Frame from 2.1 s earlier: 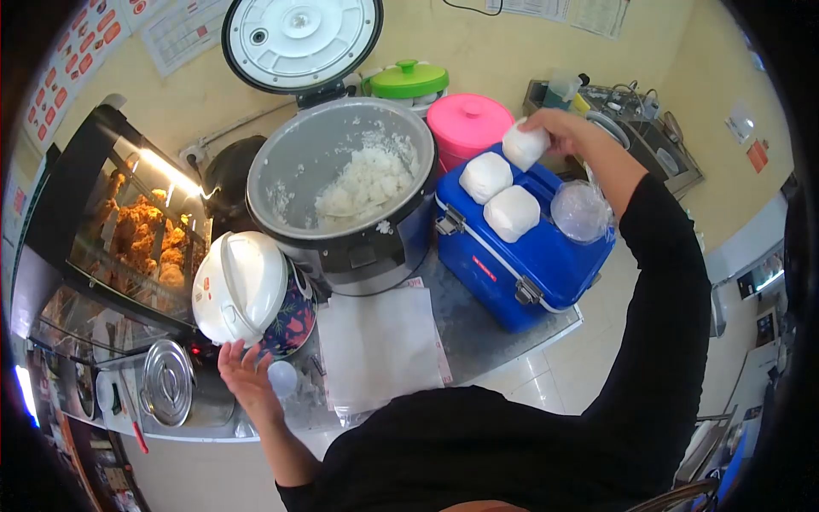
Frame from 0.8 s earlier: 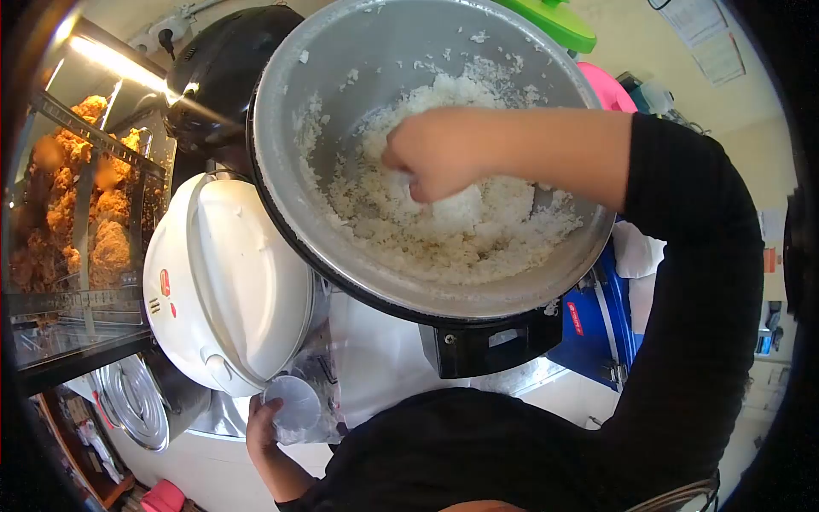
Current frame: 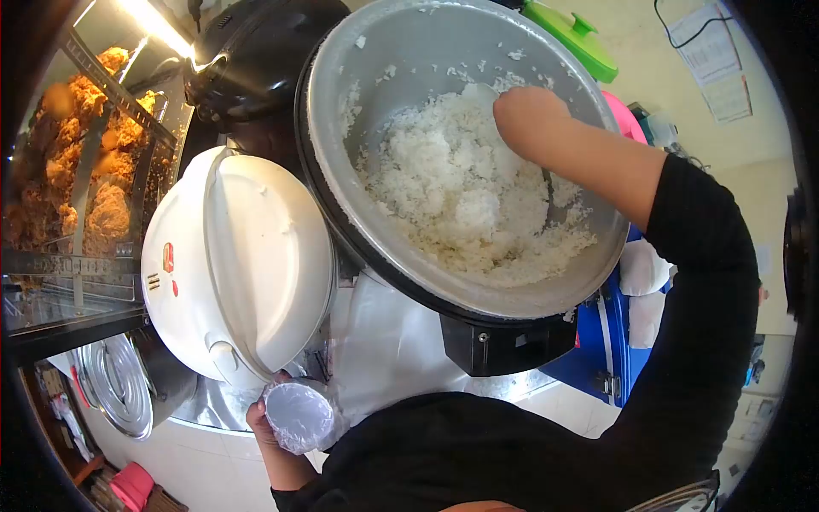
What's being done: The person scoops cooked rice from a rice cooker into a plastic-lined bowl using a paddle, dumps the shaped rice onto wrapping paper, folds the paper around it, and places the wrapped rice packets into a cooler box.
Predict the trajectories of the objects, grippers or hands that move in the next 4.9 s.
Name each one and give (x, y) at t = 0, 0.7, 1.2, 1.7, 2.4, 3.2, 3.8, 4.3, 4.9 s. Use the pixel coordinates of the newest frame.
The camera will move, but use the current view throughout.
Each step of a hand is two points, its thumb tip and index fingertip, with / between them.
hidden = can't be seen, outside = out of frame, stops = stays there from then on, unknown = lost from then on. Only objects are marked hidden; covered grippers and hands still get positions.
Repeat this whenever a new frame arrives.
small plastic-lined bowl: (301, 416) (293, 425) (288, 431) (251, 473) (182, 342) (468, 220) (170, 325) (157, 324) (170, 325)
white plastic rice paddle: (487, 151) (452, 119) (454, 151) (443, 180) (465, 191) (548, 122) (476, 141) (481, 175) (487, 222)
left hand: (256, 403)/(279, 374) (239, 406)/(264, 373) (236, 421)/(262, 383) (199, 457)/(218, 419) (128, 398)/(118, 306) (355, 201)/(485, 123) (98, 426)/(110, 279) (120, 397)/(125, 285) (117, 409)/(123, 282)
right hand: (516, 124)/(518, 126) (482, 130)/(470, 126) (509, 140)/(482, 138) (467, 156)/(449, 171) (504, 160)/(478, 167) (723, 144)/(712, 132) (507, 122)/(497, 128) (513, 192)/(510, 193) (506, 204)/(521, 199)

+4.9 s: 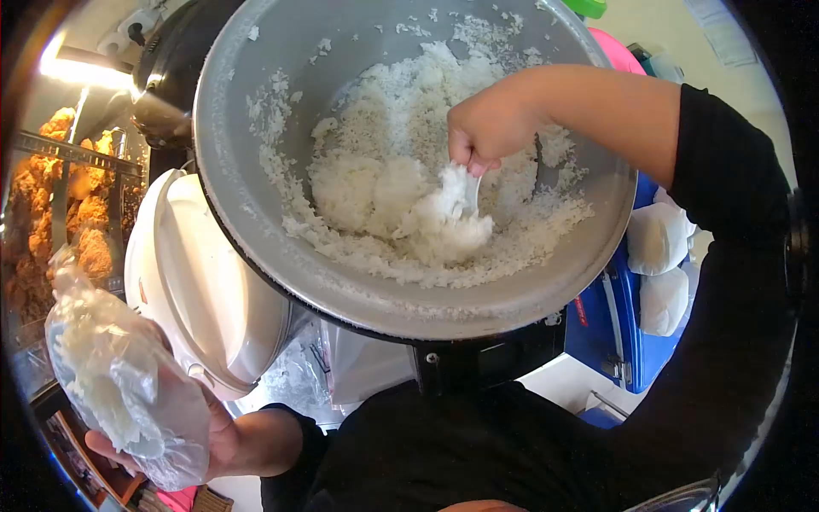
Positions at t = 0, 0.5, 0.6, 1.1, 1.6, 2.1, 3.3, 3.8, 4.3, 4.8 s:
small plastic-lined bowl: (122, 381) hidden hidden hidden hidden hidden (126, 372) (201, 342) hidden hidden
white plastic rice paddle: (466, 195) (497, 24) (489, 28) (431, 117) (419, 111) (448, 21) (457, 204) (487, 79) (422, 70) (374, 60)
left hand: (110, 446)/(91, 344) (153, 384)/(263, 229) (231, 288)/(411, 133) (349, 285)/(459, 81) (169, 309)/(447, 70) (68, 361)/(349, 21) (127, 458)/(85, 361) (111, 444)/(103, 304) (240, 492)/(508, 101) (79, 449)/(218, 70)
right hand: (480, 174)/(497, 167) (632, 80)/(588, 52) (660, 122)/(618, 68) (656, 278)/(648, 240) (682, 253)/(705, 248) (740, 245)/(771, 237) (478, 172)/(469, 181) (598, 76)/(554, 53) (713, 243)/(730, 172) (675, 219)/(617, 162)

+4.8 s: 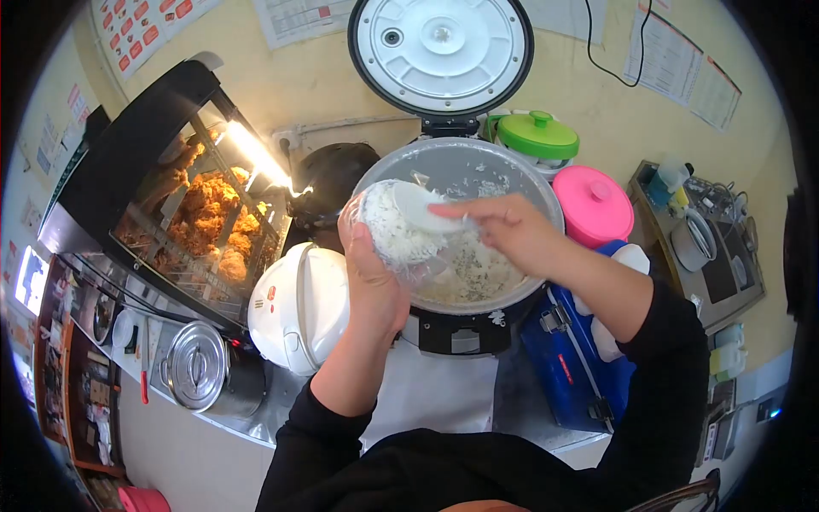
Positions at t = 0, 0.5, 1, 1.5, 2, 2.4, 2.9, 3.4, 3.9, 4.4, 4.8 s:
small plastic-lined bowl: (397, 230) (350, 359) (385, 420) (433, 418) (394, 414) (316, 413) stops
white plastic rice paddle: (427, 209) (474, 225) stops
white paper rice wrapper: (435, 393) (435, 393) (435, 393) (435, 393) (435, 393) (430, 400) (432, 387) (427, 376) (440, 380) (440, 394) (429, 398)
left hand: (339, 223)/(383, 197) (274, 339)/(340, 291) (367, 402)/(377, 380) (435, 423)/(437, 412) (369, 406)/(366, 405) (307, 413)/(295, 409) (427, 445)/(438, 434) (431, 426)/(451, 412) (432, 400)/(432, 368) (425, 393)/(422, 372) (391, 409)/(401, 401)
right hand: (482, 222)/(442, 209) (498, 231)/(500, 210) (460, 443)/(450, 441) (451, 456)/(446, 451) (436, 459)/(431, 450) (437, 447)/(433, 449) (437, 396)/(438, 389) (464, 376)/(461, 369) (450, 378)/(450, 360) (455, 415)/(452, 407) (459, 430)/(449, 422)

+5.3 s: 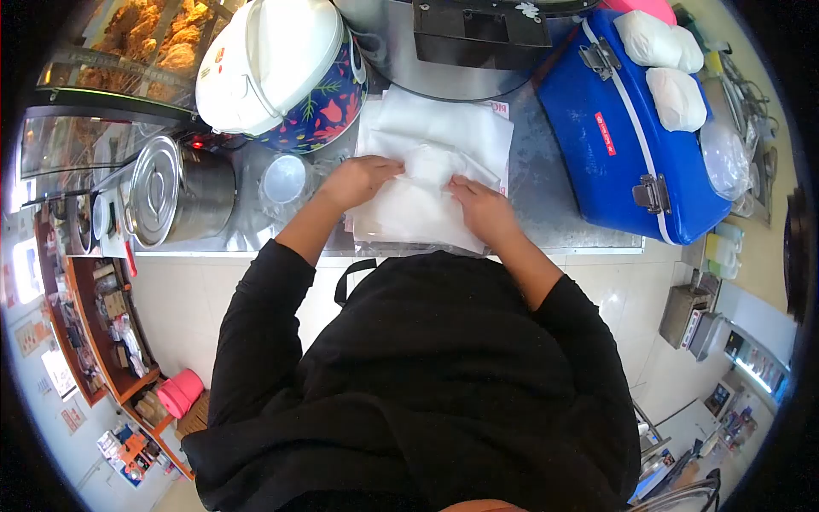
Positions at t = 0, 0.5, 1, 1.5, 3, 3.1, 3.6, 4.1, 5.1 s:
white paper rice wrapper: (427, 166) (432, 161) (435, 152) (432, 169) (706, 97) (705, 98) (728, 95) hidden hidden
left hand: (387, 178)/(399, 170) (402, 157)/(401, 147) (412, 162)/(408, 142) (414, 143)/(433, 153) (320, 157)/(367, 111) (318, 154)/(368, 109) (276, 183)/(247, 177) (279, 204)/(274, 199) (279, 177)/(308, 171)
right hand: (458, 199)/(456, 184) (456, 175)/(467, 154) (459, 173)/(458, 155) (452, 188)/(454, 149) (713, 82)/(697, 82) (714, 86)/(697, 83) unknown

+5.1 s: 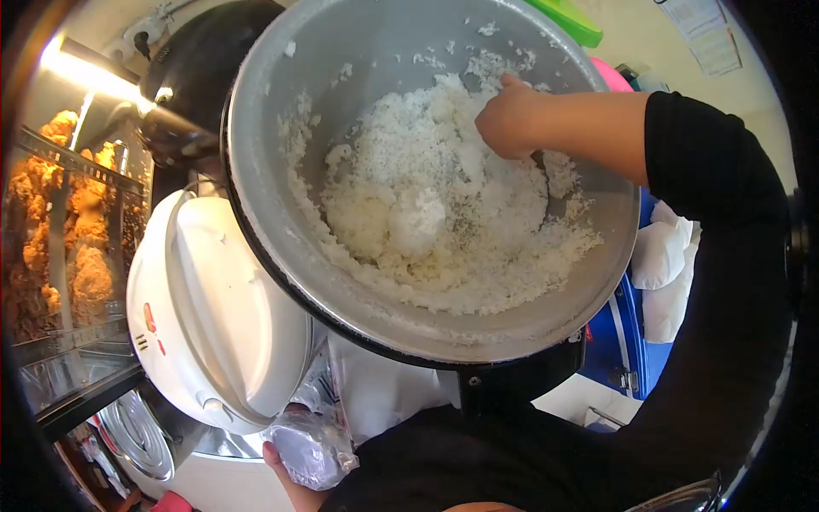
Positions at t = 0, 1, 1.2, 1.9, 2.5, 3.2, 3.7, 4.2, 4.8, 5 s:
small plastic-lined bowl: (308, 449) (307, 472) (307, 503) (603, 392) (170, 462) (156, 432) (248, 395) (654, 235) (734, 354) (750, 368)
white plastic rice paddle: hidden (398, 222) (412, 187) (647, 286) (383, 163) (376, 208) (512, 146) (607, 140) (621, 163) (589, 188)
left hand: (280, 441)/(297, 410) (252, 447)/(269, 403) (241, 481)/(258, 412) outside/(548, 194) (126, 489)/(119, 385) (125, 468)/(121, 362) (125, 437)/(149, 303) (628, 193)/(619, 112) unknown
right hand: (523, 147)/(519, 140) (432, 206)/(404, 213) (461, 169)/(425, 171) (776, 251)/(791, 262) (473, 168)/(426, 153) (426, 206)/(409, 214) (583, 145)/(591, 160) (673, 269)/(686, 215) (707, 252)/(709, 211) (689, 255)/(668, 264)

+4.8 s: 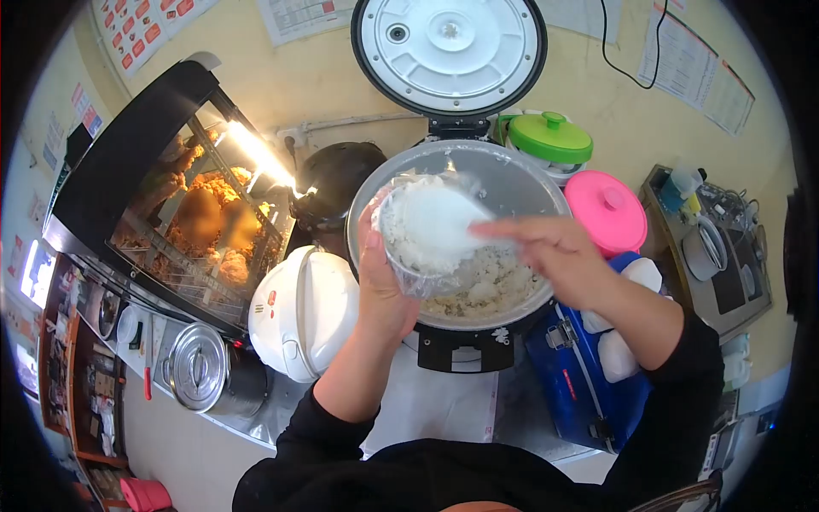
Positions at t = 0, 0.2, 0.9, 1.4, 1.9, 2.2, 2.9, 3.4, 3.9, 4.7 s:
small plastic-lined bowl: (424, 236) (424, 234) (263, 306) (270, 305) (354, 272) (456, 248) (425, 242) (410, 234) (325, 382) (323, 435)
white plastic rice paddle: (445, 220) (434, 229) (407, 268) (432, 295) (490, 227) (463, 214) (485, 180) (437, 207) (456, 319) hidden
left hand: (363, 227)/(395, 192) (379, 227)/(400, 191) (229, 313)/(257, 275) (230, 305)/(258, 269) (296, 266)/(319, 240) (405, 231)/(420, 215) (375, 228)/(392, 195) (351, 226)/(369, 196) (257, 384)/(301, 338) (268, 433)/(307, 400)
right hand: (526, 249)/(485, 224) (495, 248)/(451, 241) (445, 276)/(437, 278) (453, 273)/(437, 291) (526, 214)/(502, 215) (539, 251)/(505, 217) (546, 216)/(506, 188) (507, 222)/(471, 222) (490, 266)/(471, 266) (509, 340)/(510, 292)

